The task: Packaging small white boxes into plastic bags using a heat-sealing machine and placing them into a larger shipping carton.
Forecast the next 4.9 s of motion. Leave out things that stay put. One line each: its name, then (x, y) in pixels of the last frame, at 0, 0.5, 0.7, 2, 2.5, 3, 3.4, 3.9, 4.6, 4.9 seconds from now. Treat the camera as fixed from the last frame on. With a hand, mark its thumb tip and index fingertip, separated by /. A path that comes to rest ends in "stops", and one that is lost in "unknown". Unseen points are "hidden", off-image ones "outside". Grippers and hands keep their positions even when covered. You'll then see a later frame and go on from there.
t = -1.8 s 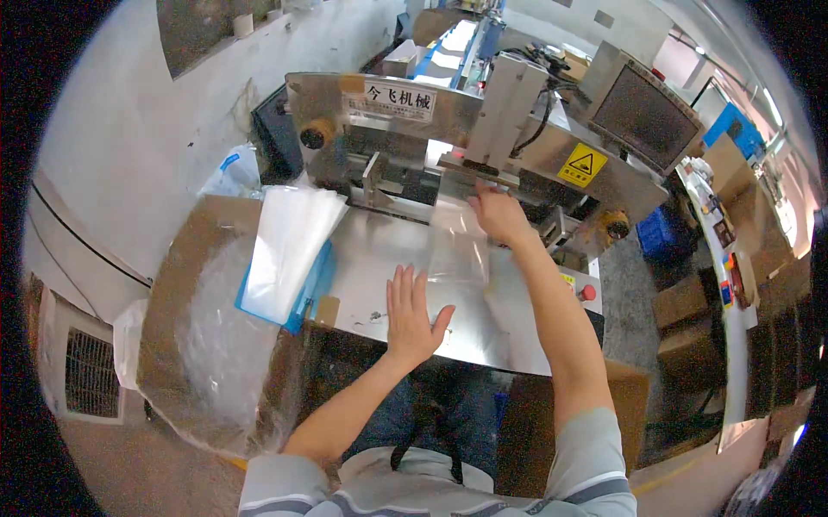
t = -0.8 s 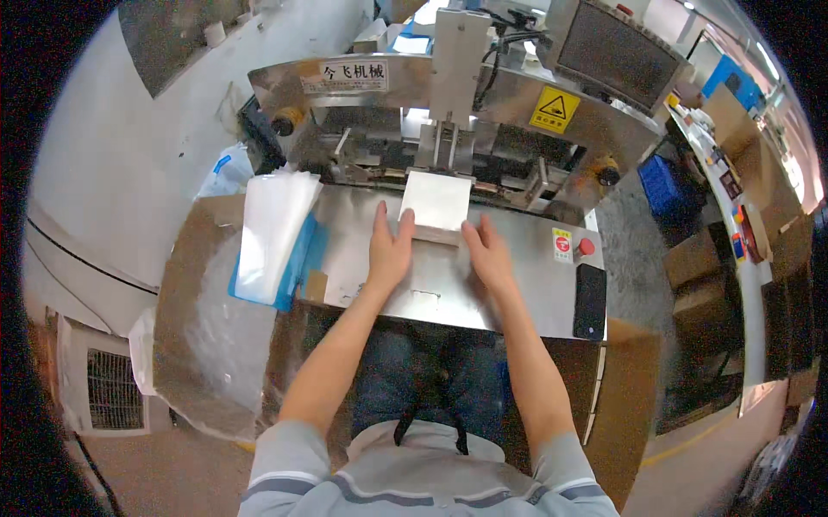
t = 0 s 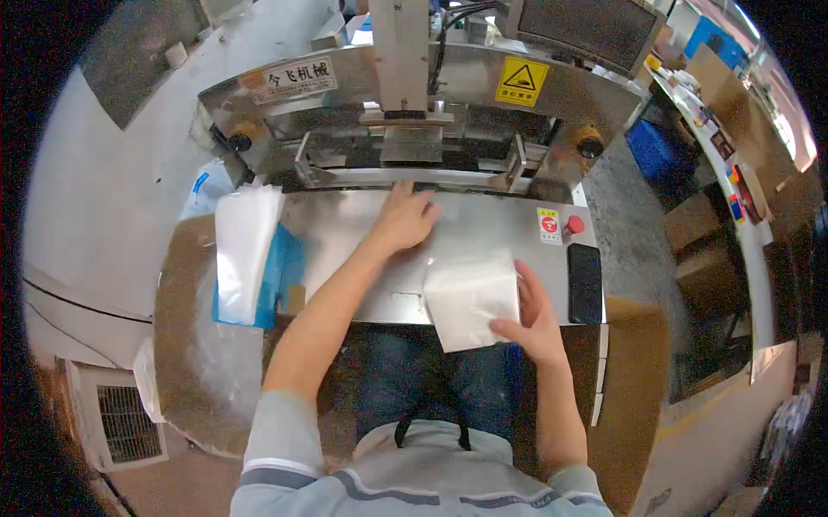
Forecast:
small white box: (472, 302) (479, 328) (461, 326) (577, 442) (541, 469) hidden hidden hidden hidden hidden
clear plastic bag: hidden hidden hidden hidden hidden hidden (244, 243) (423, 347) (448, 354) (454, 359)
left hand: (438, 205)/(429, 193) (357, 210)/(364, 199) (160, 324)/(151, 322) (418, 337)/(417, 314) (238, 227)/(226, 209) (226, 214)/(223, 217) (214, 224)/(208, 217) (396, 355)/(392, 314) (430, 370)/(425, 354) (453, 377)/(460, 361)
right hand: (497, 325)/(520, 262) (502, 359)/(528, 295) (486, 358)/(511, 292) (587, 447)/(579, 450) (533, 451)/(532, 457) (606, 398)/(605, 391) (594, 354)/(595, 337) (431, 378)/(448, 337) (467, 384)/(473, 376) (462, 376)/(467, 372)

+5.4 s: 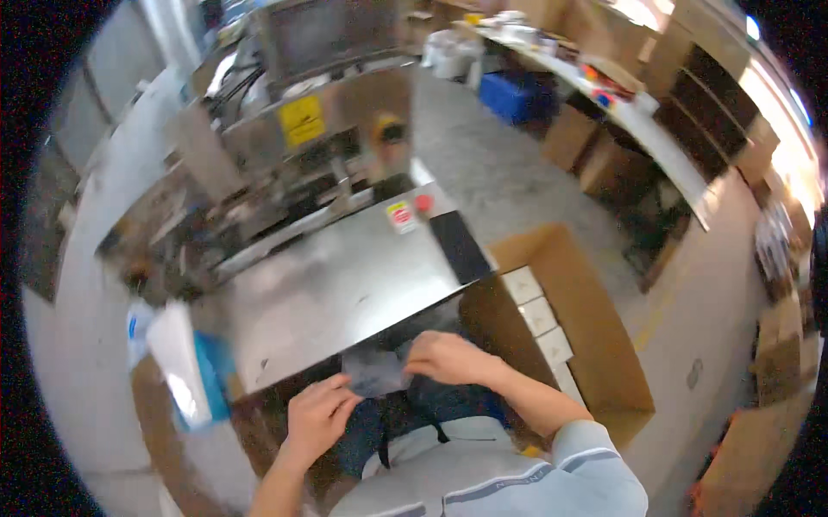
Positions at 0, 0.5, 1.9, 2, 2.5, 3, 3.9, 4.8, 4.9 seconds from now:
small white box: hidden hidden hidden hidden hidden hidden (272, 268) (333, 307) (344, 317)
clear plastic bag: (375, 370) (365, 382) (287, 268) (276, 258) (280, 274) (291, 261) hidden hidden hidden
left hand: (360, 400)/(355, 397) (357, 432)/(350, 425) (269, 244)/(257, 236) (303, 284)/(287, 267) (329, 319)/(301, 305) (319, 319)/(286, 307) (294, 317)/(265, 310) (279, 293)/(290, 293) (288, 270)/(297, 270)
right hand: (413, 371)/(415, 367) (406, 363)/(407, 360) (290, 240)/(282, 215) (291, 241)/(283, 215) (286, 241)/(284, 217) (276, 220)/(280, 205) (324, 277)/(328, 258) (343, 299)/(354, 265) (359, 310)/(361, 272)

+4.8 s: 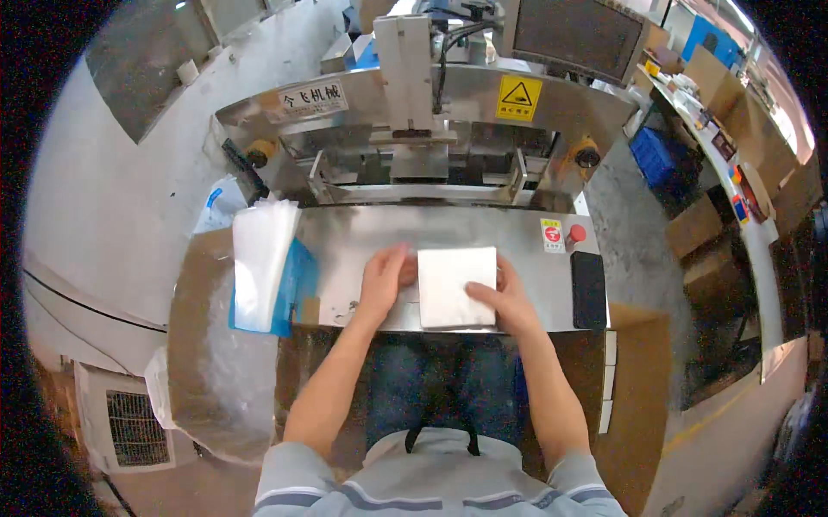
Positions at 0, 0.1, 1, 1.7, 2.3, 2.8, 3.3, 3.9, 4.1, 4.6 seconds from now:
small white box: (457, 287) (465, 302) (515, 330) (533, 387) (596, 459) (583, 440) hidden hidden hidden hidden
clear plastic bag: hidden hidden hidden hidden hidden hidden (258, 252) (433, 365) (447, 386) (458, 392)
left hand: (405, 245)/(412, 249) (426, 228)/(429, 230) (196, 341)/(189, 337) (520, 388)/(515, 321) (441, 349)/(441, 334) (267, 257)/(262, 243) (239, 243)/(229, 252) (425, 368)/(434, 358) (441, 387)/(440, 382) (446, 388)/(437, 394)
right hand: (472, 285)/(489, 255) (482, 303)/(493, 265) (519, 356)/(552, 301) (531, 407)/(546, 372) (597, 466)/(595, 471) (593, 462)/(592, 467) (620, 391)/(622, 386) (476, 365)/(489, 335) (468, 378)/(470, 370) (488, 375)/(494, 372)

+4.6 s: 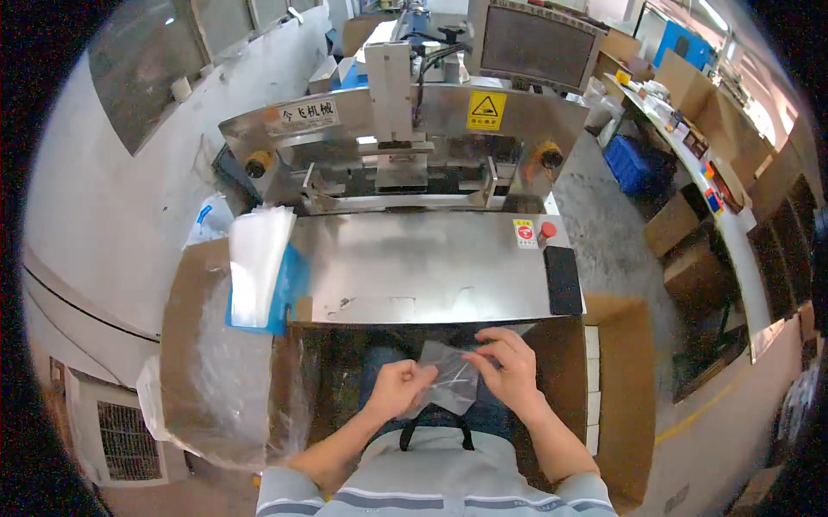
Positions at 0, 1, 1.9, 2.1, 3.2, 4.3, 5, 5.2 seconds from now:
clear plastic bag: (448, 376) (457, 353) (401, 247) (404, 224) (403, 228) (404, 226) hidden hidden
left hand: (436, 376)/(427, 383) (437, 363)/(440, 356) (390, 215)/(386, 222) (392, 188)/(387, 192) (433, 285)/(414, 265) (426, 283)/(402, 260) (406, 275)/(372, 254) (402, 270)/(369, 250)
right hand: (474, 354)/(480, 351) (480, 367)/(484, 363) (441, 217)/(443, 221) (439, 189)/(441, 193) (415, 204)/(419, 178) (411, 185)/(419, 169) (444, 218)/(449, 204) (446, 244)/(452, 230)

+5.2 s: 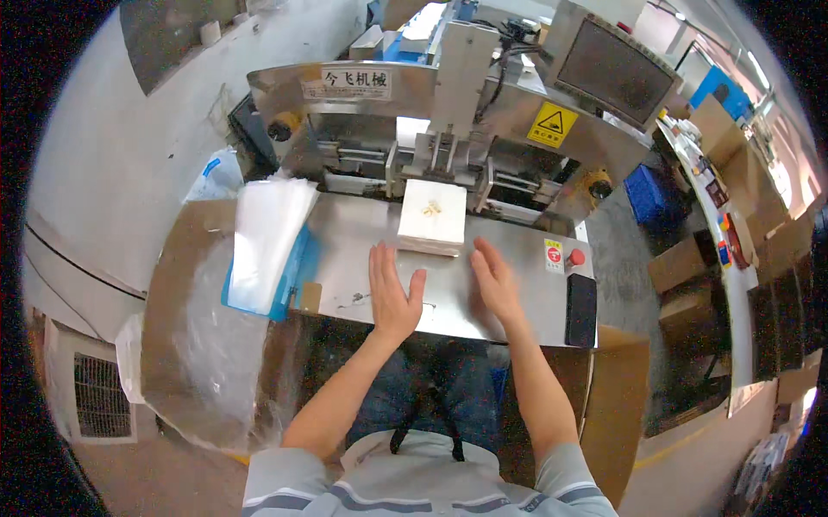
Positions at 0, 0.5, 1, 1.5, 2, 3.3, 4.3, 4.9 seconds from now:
small white box: (432, 216) (433, 215) (459, 319) (611, 407) (516, 484) hidden hidden hidden
left hand: (428, 273)/(396, 245) (416, 197)/(413, 206) (429, 239)/(436, 242) (507, 320)/(504, 325) (323, 262)/(328, 256) unknown
right hand: (479, 254)/(484, 239) (457, 219)/(466, 214) (474, 326)/(493, 279) (592, 430)/(626, 391) (519, 500)/(523, 496) (597, 404)/(614, 380) (471, 385)/(474, 378) (486, 389)/(488, 386)

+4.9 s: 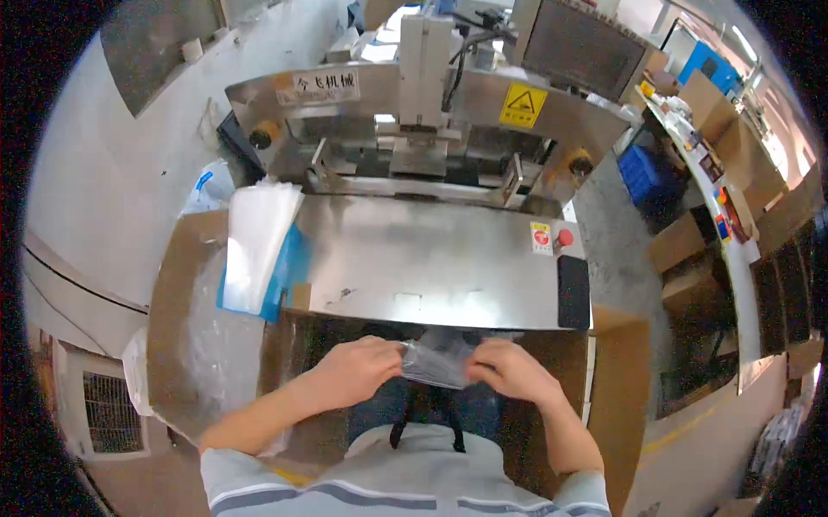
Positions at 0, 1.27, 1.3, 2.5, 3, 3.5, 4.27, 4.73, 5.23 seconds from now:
small white box: hidden hidden hidden hidden (409, 208) (414, 209) (478, 341) (616, 412) (569, 493)
clear plastic bag: (436, 359) (418, 202) (411, 202) (416, 205) hidden hidden hidden hidden hidden
clear plastic offcut strip: hidden hidden hidden hidden hidden hidden (492, 275) (513, 333) hidden
left hand: (404, 376)/(407, 365) (433, 224)/(417, 203) (435, 241)/(417, 217) (424, 274)/(381, 243) (416, 271)/(378, 242) (391, 196)/(384, 200) (498, 273)/(501, 253) (500, 314)/(501, 311) (308, 275)/(311, 264)
right hand: (474, 376)/(476, 373) (433, 197)/(437, 174) (433, 197)/(436, 174) (428, 165)/(429, 154) (452, 229)/(463, 210) (436, 218)/(457, 206) (491, 355)/(518, 299) (599, 432)/(630, 393) (548, 493)/(548, 490)

